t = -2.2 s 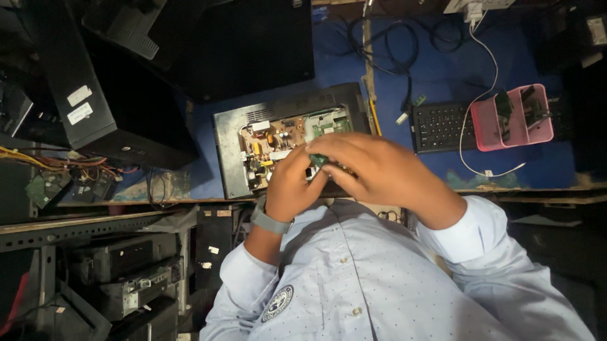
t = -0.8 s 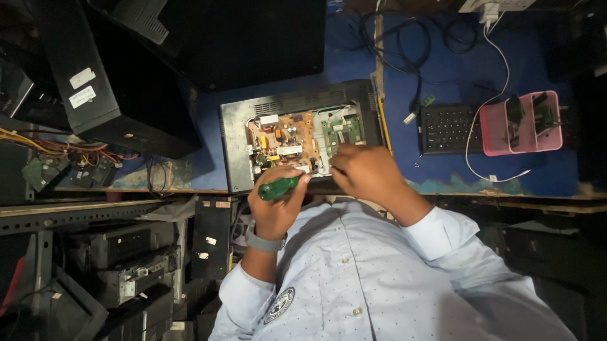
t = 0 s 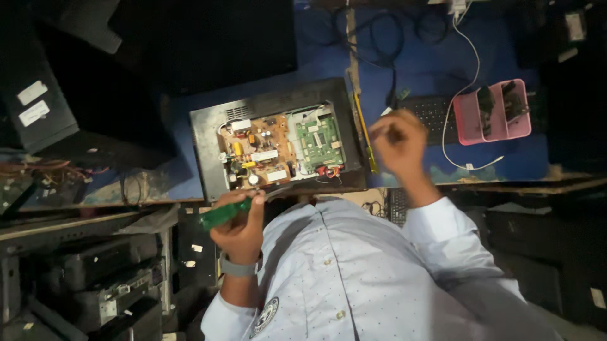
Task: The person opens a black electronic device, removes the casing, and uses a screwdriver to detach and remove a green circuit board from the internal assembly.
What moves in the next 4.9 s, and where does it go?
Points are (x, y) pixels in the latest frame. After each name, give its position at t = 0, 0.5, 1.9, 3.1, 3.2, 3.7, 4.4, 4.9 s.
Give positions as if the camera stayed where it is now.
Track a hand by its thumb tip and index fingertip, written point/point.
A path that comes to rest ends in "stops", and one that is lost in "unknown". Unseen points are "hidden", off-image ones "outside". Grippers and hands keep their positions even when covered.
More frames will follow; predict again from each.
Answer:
green-handled screwdriver: (242, 206) (244, 210) (249, 206) (340, 144) (345, 144) (344, 136) (345, 138) (343, 150)
left hand: (260, 197)/(243, 195) (261, 203)/(244, 201) (264, 201)/(251, 198) (345, 157)/(339, 142) (349, 154)/(337, 148) (348, 152)/(332, 150) (348, 152)/(339, 144) (344, 155)/(334, 152)
right hand: (378, 131)/(375, 130) (395, 156)/(399, 157) (380, 153)/(381, 150) (354, 166)/(357, 120) (344, 159)/(342, 119) (344, 153)/(341, 119) (345, 153)/(340, 121) (335, 164)/(330, 144)

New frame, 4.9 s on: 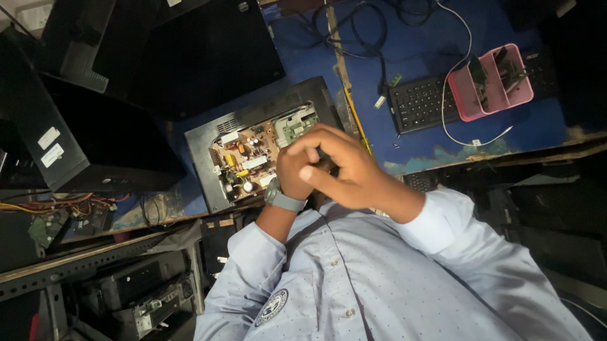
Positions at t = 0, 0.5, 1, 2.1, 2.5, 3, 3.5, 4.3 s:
left hand: (330, 158)/(319, 155) (331, 170)/(328, 161) (328, 156)/(318, 149) (326, 155)/(319, 144) (333, 163)/(322, 156) (339, 164)/(336, 150) (337, 167)/(336, 153) (341, 159)/(327, 144)
right hand: (304, 171)/(297, 151) (314, 171)/(339, 173) (306, 147)/(310, 153) (297, 162)/(311, 165) (306, 165)/(322, 161) (350, 178)/(319, 162) (355, 177)/(319, 154) (327, 174)/(336, 148)

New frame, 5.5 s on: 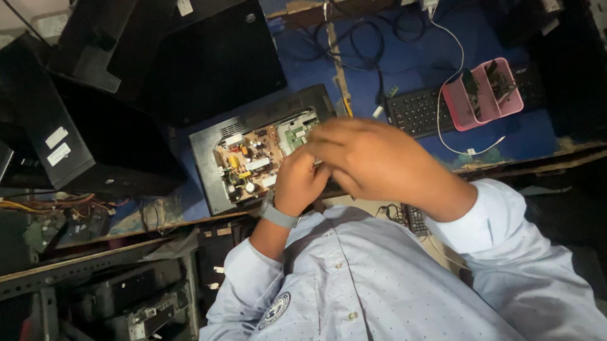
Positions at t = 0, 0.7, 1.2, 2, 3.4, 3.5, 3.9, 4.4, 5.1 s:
green-handled screwdriver: hidden (303, 160) (237, 204) (246, 215) (236, 215) (232, 209) (240, 200) (218, 181) (213, 183)
green circuit board: (302, 135) (302, 135) (302, 135) (302, 135) (302, 135) (302, 135) (302, 135) (273, 145) (271, 148)
left hand: (334, 162)/(326, 147) (329, 160)/(305, 154) (251, 195)/(234, 196) (256, 207)/(241, 207) (245, 210)/(239, 200) (247, 208)/(242, 196) (252, 200)/(243, 188) (228, 187)/(212, 163) (223, 190)/(212, 166)
right hand: (330, 170)/(312, 144) (348, 149)/(338, 137) (341, 166)/(338, 163) (339, 171)/(332, 162) (380, 154)/(381, 151) (376, 158)/(378, 153) (376, 157)/(378, 153) (299, 148)/(298, 139) (290, 143)/(285, 130)

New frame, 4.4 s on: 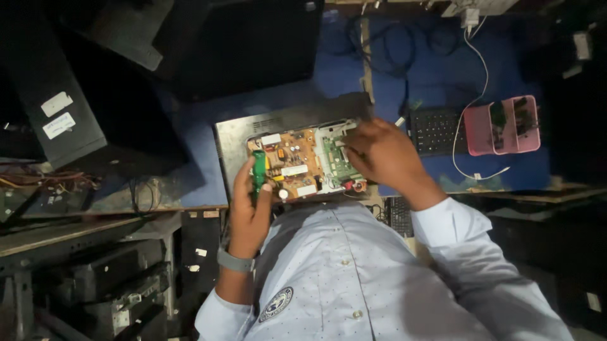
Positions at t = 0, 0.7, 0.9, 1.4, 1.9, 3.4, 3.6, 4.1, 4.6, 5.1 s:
green-handled screwdriver: (259, 178) (255, 179) (254, 177) (254, 176) (250, 171) (281, 154) stops
green circuit board: (340, 155) (341, 157) (324, 148) (334, 158) (372, 143) (336, 198) (322, 197) (304, 194) (310, 229) (308, 249)
left hand: (268, 185)/(252, 157) (263, 188)/(251, 159) (262, 188)/(250, 159) (262, 187)/(248, 159) (259, 193)/(258, 170) (304, 182)/(335, 181) (286, 175)/(354, 196) (268, 183)/(328, 177) (260, 220)/(338, 199) (249, 243)/(344, 224)
right hand: (348, 154)/(347, 144) (336, 147)/(333, 131) (332, 150)/(326, 133) (339, 151)/(338, 144) (401, 122)/(396, 123) (355, 162)/(349, 162) (336, 163)/(333, 161) (340, 162)/(331, 154) (347, 225)/(346, 178) (370, 244)/(364, 190)

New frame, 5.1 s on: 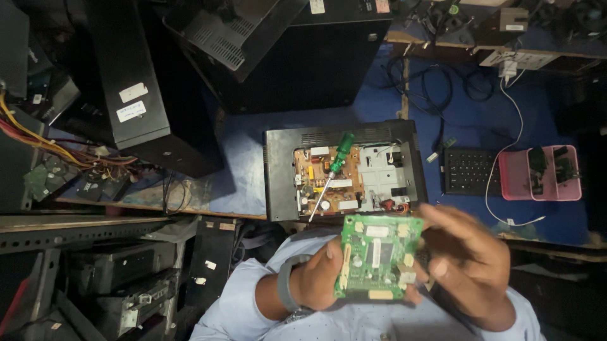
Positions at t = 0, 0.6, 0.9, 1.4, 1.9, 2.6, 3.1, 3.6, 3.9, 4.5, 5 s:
green circuit board: (377, 257) (369, 232) (382, 255) (386, 254) (373, 228) (368, 261) (368, 243) (359, 209) (359, 206) (350, 203) (359, 214)
left hand: (327, 242)/(407, 239) (321, 215)/(395, 218) (328, 239)/(397, 241) (328, 251)/(410, 243) (321, 218)/(401, 207) (322, 273)/(400, 235) (323, 247)/(394, 216) (324, 218)/(379, 186) (328, 216)/(380, 181) (321, 222)/(369, 178) (342, 235)/(373, 190)
right hand: (437, 259)/(430, 209) (383, 284)/(428, 209) (403, 296)/(463, 231) (405, 297)/(464, 227) (385, 286)/(436, 202) (385, 325)/(435, 228) (378, 305)/(433, 228) (369, 262)/(384, 248) (361, 257)/(373, 238) (375, 243)/(387, 231) (375, 236)/(387, 217)

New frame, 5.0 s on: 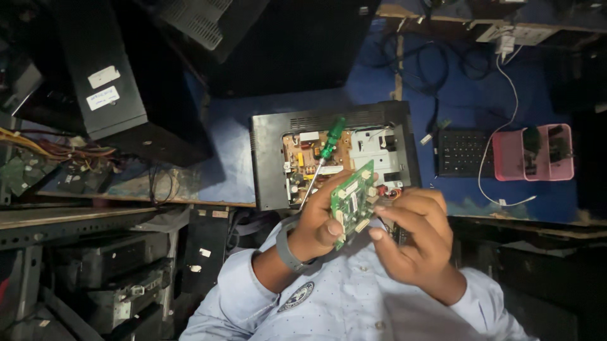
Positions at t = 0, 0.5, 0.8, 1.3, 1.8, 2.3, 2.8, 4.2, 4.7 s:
green circuit board: (353, 204) (357, 208) (357, 210) (359, 212) (362, 213) (365, 216) (373, 219) stops
left hand: (335, 227)/(367, 177) (345, 236)/(374, 188) (346, 232)/(375, 189) (343, 234)/(379, 196) (348, 236)/(377, 194) (351, 238)/(383, 198) (360, 239)/(387, 198) stops
right hand: (370, 226)/(382, 206) (362, 216)/(369, 200) (363, 210)/(372, 200) (370, 204)/(380, 192) (369, 203)/(379, 195) (375, 205)/(385, 197) (383, 208)/(394, 200) (380, 209)/(391, 202) (379, 209)/(388, 199)

